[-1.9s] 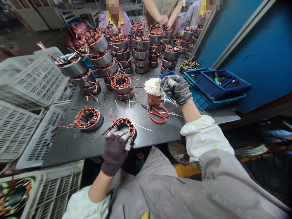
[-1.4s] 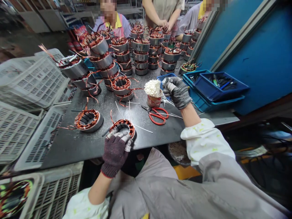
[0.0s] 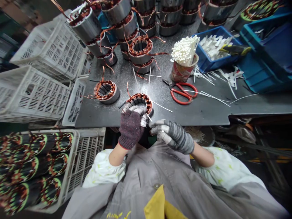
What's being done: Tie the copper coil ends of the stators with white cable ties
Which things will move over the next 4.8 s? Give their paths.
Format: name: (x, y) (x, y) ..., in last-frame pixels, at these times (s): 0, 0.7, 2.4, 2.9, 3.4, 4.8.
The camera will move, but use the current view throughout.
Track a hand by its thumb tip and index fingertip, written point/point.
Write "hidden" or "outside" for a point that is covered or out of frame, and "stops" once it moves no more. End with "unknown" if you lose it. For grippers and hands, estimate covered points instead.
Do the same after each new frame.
copper-wound stator: (141, 106) (137, 106) (141, 110) (143, 113) (142, 107) (140, 108)
red-handled scissors: (181, 92) (181, 92) (181, 92) (178, 94) hidden (169, 116)
white cable tie: (150, 119) (148, 115) (163, 92) (166, 96) (164, 92) hidden
left hand: (144, 117)/(145, 110) (143, 113)/(142, 103) (147, 124)/(149, 120) (148, 120)/(148, 119) (143, 116)/(144, 115) (132, 112)/(136, 106)
right hand: (160, 132)/(150, 133) (154, 119)/(147, 117) (148, 116)/(149, 118) (179, 100)/(184, 93) unknown

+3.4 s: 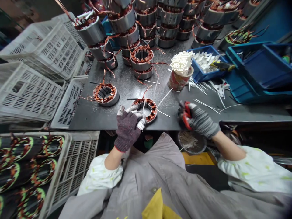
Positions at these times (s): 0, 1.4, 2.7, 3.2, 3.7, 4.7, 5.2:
copper-wound stator: (145, 111) (143, 111) (99, 88) (94, 78) stops
copper-wound stator: (142, 58) (142, 58) (142, 58) (142, 58) (139, 60) (142, 101) (143, 102)
red-handled scissors: hidden (167, 121) (199, 100) stops
left hand: (143, 120)/(144, 119) (134, 116)/(136, 110) (109, 98)/(102, 91) (148, 101)/(150, 90) (147, 67)/(145, 60) (146, 116)/(146, 105) (138, 103)/(142, 101)

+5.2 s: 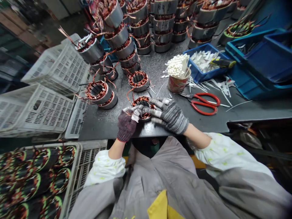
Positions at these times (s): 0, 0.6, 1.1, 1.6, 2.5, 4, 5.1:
white cable tie: hidden hidden hidden (188, 73) (152, 119) (152, 120) (162, 124)
left hand: (138, 111)/(142, 108) (153, 144)/(156, 138) (143, 123)/(147, 117) (146, 122)/(148, 115) (148, 116)/(147, 112) (149, 123)/(151, 116) (151, 120)/(151, 115)
right hand: (154, 115)/(149, 107) (152, 120)/(148, 114) (154, 111)/(152, 109) (194, 72)/(191, 69) (153, 119)/(154, 118) (154, 120)/(154, 121) (181, 107)/(172, 111)

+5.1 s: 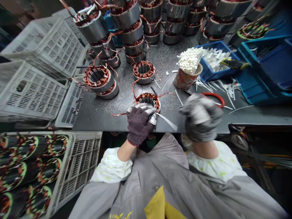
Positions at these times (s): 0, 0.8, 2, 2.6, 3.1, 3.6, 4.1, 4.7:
copper-wound stator: (148, 105) (155, 112) (152, 112) (148, 107) stops
white cable tie: (166, 120) (165, 86) hidden (166, 86) (168, 89) (169, 90) stops
white cable tie: hidden hidden (195, 64) (166, 119) (162, 126) (158, 121) (159, 119) (170, 115)
left hand: (155, 115)/(155, 110) (159, 128)/(161, 122) (152, 124)/(159, 119) (150, 119)/(153, 113) (152, 120)/(155, 116) (153, 117)/(155, 112) (154, 121)/(157, 115) (156, 120)/(157, 115)
right hand: (193, 103)/(181, 107) (170, 107)/(164, 109) (194, 66)/(193, 64) (178, 140)/(176, 142) (171, 136)/(166, 139) (160, 119)/(160, 118) (159, 119)/(159, 119) (176, 110)/(171, 116)

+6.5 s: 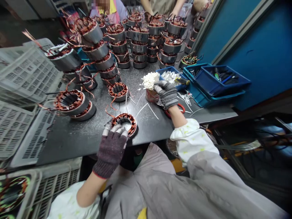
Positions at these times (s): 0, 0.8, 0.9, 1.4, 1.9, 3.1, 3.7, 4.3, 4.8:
white cable tie: (142, 109) (140, 105) (139, 107) (140, 103) (140, 104) stops
white cable tie: hidden (163, 84) (163, 87) (139, 140) (136, 136) (135, 134) (135, 133) hidden hidden
left hand: (125, 139)/(129, 133) (127, 137)/(130, 131) (126, 138)/(130, 130) (128, 135)/(130, 129) (129, 135)/(130, 129) (129, 131)/(129, 128) (130, 135)/(132, 130) (132, 135)/(132, 130) (129, 137)/(129, 131)
right hand: (156, 85)/(156, 85) (169, 72)/(170, 76) (170, 82)/(173, 82) (151, 157)/(150, 159) (141, 144)/(140, 141) (138, 131)/(138, 132) (137, 133)/(137, 133) (134, 132)/(136, 135) (136, 130)/(134, 133)

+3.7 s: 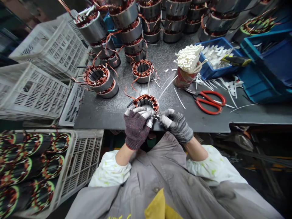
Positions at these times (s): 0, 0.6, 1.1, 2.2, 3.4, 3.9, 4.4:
copper-wound stator: (146, 107) (145, 107) (145, 106) (153, 107) (149, 108) stops
red-handled scissors: (207, 101) (207, 101) (207, 101) (201, 97) (177, 120) (177, 112) (178, 123)
white cable tie: (149, 82) (149, 81) (150, 80) hidden (151, 106) (153, 107) (150, 95)
white cable tie: (167, 88) (166, 87) (167, 87) (174, 97) hidden hidden hidden
left hand: (151, 119)/(153, 113) (152, 119)/(153, 113) (149, 120)/(150, 114) (150, 117)/(151, 113) (147, 117)/(148, 116) (148, 118)/(149, 117) (142, 114)/(146, 111)
right hand: (158, 117)/(157, 117) (156, 116)/(157, 119) (159, 114)/(156, 117) (200, 102)/(201, 95) (171, 123)/(174, 115) (169, 114)/(177, 109) (170, 125)/(176, 118)

